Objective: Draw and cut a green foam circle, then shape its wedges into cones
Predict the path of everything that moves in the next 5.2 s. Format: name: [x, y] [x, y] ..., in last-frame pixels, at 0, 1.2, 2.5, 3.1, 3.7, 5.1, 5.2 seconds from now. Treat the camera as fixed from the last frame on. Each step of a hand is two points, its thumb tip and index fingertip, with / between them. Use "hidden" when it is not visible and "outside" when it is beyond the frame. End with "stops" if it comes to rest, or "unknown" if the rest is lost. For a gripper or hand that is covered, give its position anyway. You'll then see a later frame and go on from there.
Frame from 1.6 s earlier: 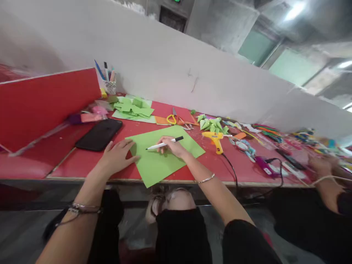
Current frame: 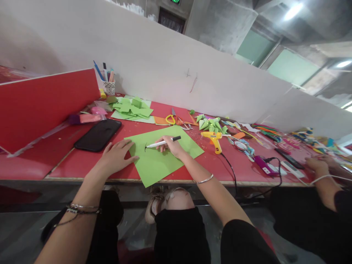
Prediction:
green foam sheet: [162, 155] [165, 158] [165, 159] [161, 154] [170, 155] stops
white marker with black cap: [163, 142] [167, 143] [184, 131] [194, 132] [170, 140] [169, 135] [172, 132]
left hand: [136, 156]/[134, 143] [138, 159]/[136, 148] [138, 164]/[138, 157] [131, 183]/[137, 169] [146, 157]/[143, 141] stops
right hand: [161, 137]/[156, 144] [170, 137]/[167, 142] [186, 129]/[182, 130] [196, 129]/[191, 131] [174, 132]/[172, 138] [171, 132]/[167, 134] [174, 130]/[170, 132]

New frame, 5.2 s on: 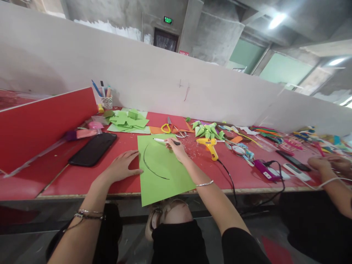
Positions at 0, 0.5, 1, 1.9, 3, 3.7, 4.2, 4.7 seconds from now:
green foam sheet: [164, 167] [164, 167] [164, 166] [159, 157] [162, 161] stops
white marker with black cap: [167, 142] [163, 146] [180, 143] hidden [159, 150] [158, 149] [160, 146] [158, 151]
left hand: [142, 170]/[139, 153] [142, 170]/[141, 153] [144, 176]/[140, 161] [132, 171]/[130, 155] [136, 174]/[134, 155] stops
right hand: [168, 140]/[165, 142] [164, 143]/[161, 146] [177, 147]/[173, 146] unknown

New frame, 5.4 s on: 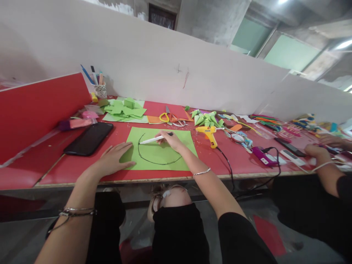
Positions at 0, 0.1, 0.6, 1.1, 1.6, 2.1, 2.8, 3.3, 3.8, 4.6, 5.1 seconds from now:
green foam sheet: [159, 149] [160, 149] [159, 149] [159, 149] [160, 149] [160, 148] [159, 149] [159, 149] [161, 149] [160, 148] [158, 130]
white marker with black cap: [156, 139] [157, 138] [157, 136] [156, 141] [160, 145] [160, 145] [160, 145] [161, 129] [177, 131] [172, 120] [181, 112]
right hand: [160, 131]/[156, 138] [161, 130]/[157, 137] [160, 131]/[156, 135] [161, 131]/[155, 140] [162, 129]/[159, 141] [162, 130]/[159, 143] [162, 129]/[160, 143] [166, 127]/[159, 128] [176, 142]/[174, 140] [167, 134]/[169, 128] [179, 125]/[179, 122]

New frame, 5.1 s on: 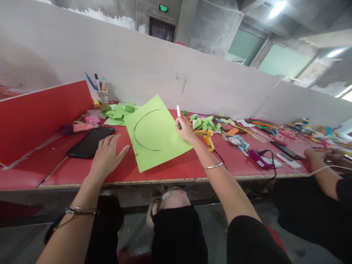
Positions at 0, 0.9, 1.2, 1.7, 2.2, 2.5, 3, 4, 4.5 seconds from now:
green foam sheet: [158, 133] [156, 150] stops
white marker with black cap: [179, 117] [160, 127] [157, 133] [156, 132] [155, 135] [154, 135] [153, 136] [153, 137] [154, 141]
left hand: [128, 147]/[121, 135] [141, 161]/[133, 145] [140, 162]/[134, 146] [141, 161]/[134, 146] [140, 162]/[134, 147] [140, 164]/[134, 149] [139, 163]/[128, 145] stops
right hand: [177, 128]/[177, 125] [163, 124]/[159, 126] [159, 129]/[158, 130] [158, 130]/[153, 131] [155, 132]/[152, 135] [154, 133]/[151, 135] [155, 131]/[151, 135] [154, 130]/[150, 136] [155, 130]/[151, 140]

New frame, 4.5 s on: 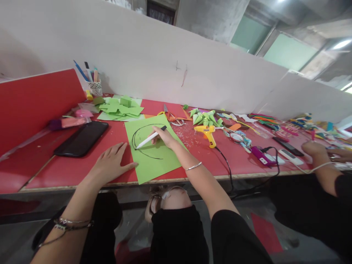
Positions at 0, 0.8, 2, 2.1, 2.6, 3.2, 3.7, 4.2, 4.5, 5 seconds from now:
green foam sheet: [153, 147] [153, 148] [153, 147] [153, 148] [154, 146] [150, 135] [143, 146] [150, 146] [153, 149] [153, 149]
white marker with black cap: [151, 138] [153, 139] [153, 130] [157, 124] [171, 123] [179, 115] [196, 133] [160, 124] [155, 131] [158, 130]
left hand: [135, 162]/[125, 143] [135, 163]/[125, 144] [135, 164]/[125, 144] [135, 164]/[125, 144] [133, 163]/[124, 144] [124, 156]/[119, 140] [123, 154]/[125, 142] [130, 153]/[123, 139] [134, 159]/[125, 143] [134, 160]/[123, 143]
right hand: [152, 126]/[148, 137] [154, 124]/[153, 137] [161, 120]/[154, 129] [159, 122]/[153, 123] [170, 130]/[168, 125] [174, 121]/[174, 118] [186, 136]/[189, 134] [160, 124]/[159, 123] [153, 128]/[155, 130] [157, 128]/[154, 130]

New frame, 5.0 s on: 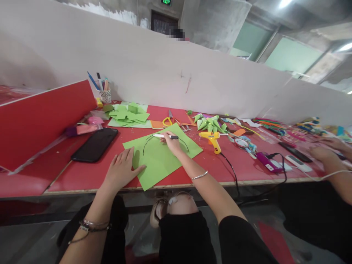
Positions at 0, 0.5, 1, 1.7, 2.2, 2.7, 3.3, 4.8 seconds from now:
white marker with black cap: [165, 136] [163, 137] [162, 139] [160, 144] [161, 138] [159, 141] [159, 146] [197, 130]
right hand: [164, 134]/[161, 136] [162, 135]/[159, 137] [161, 135]/[157, 140] [159, 138]/[156, 144] [160, 135]/[156, 137] [159, 137]/[154, 141] [157, 140]/[154, 147] [207, 119]/[191, 127]

